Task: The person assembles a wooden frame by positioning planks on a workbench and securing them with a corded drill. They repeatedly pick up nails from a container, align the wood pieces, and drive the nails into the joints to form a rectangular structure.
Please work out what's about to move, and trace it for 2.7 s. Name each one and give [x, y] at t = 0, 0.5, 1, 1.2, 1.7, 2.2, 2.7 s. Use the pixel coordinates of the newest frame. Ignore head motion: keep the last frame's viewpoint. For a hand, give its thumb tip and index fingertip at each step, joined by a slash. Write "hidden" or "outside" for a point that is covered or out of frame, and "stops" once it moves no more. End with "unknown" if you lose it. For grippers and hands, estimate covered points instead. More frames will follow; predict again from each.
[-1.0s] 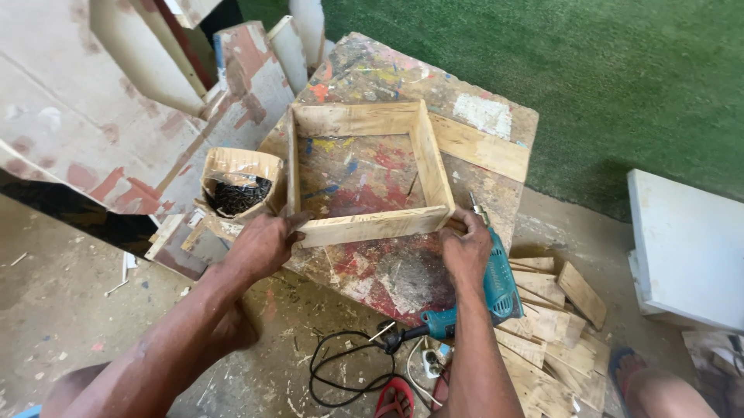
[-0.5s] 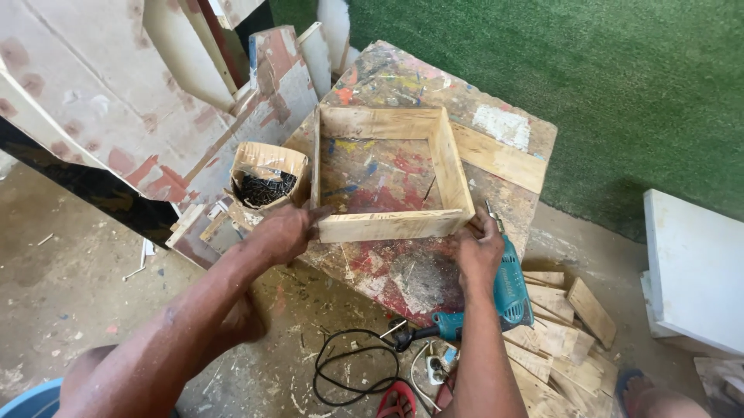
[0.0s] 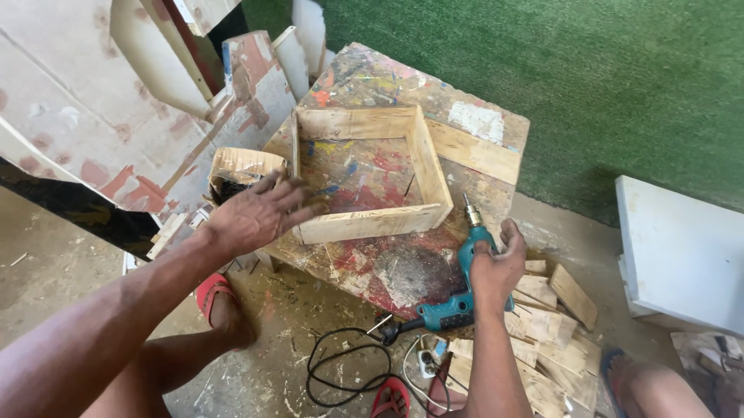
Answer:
three-sided wooden frame: [365, 160] [376, 170] [362, 192] [343, 199] stops
short wooden plank: [371, 223] [406, 227] [444, 209] [437, 190] [442, 195] [426, 198] [421, 199]
left hand: [281, 217]/[319, 209] [329, 257]/[366, 257] [411, 290]/[418, 273] [441, 255]/[434, 253] [445, 262]/[442, 268] [427, 246]/[442, 242] [426, 246]/[444, 236]
right hand: [485, 245]/[509, 223] [508, 294]/[534, 274] [483, 297]/[514, 272] [473, 284]/[489, 248] [428, 278]/[430, 265] [422, 276]/[421, 275] [426, 280]/[427, 271]

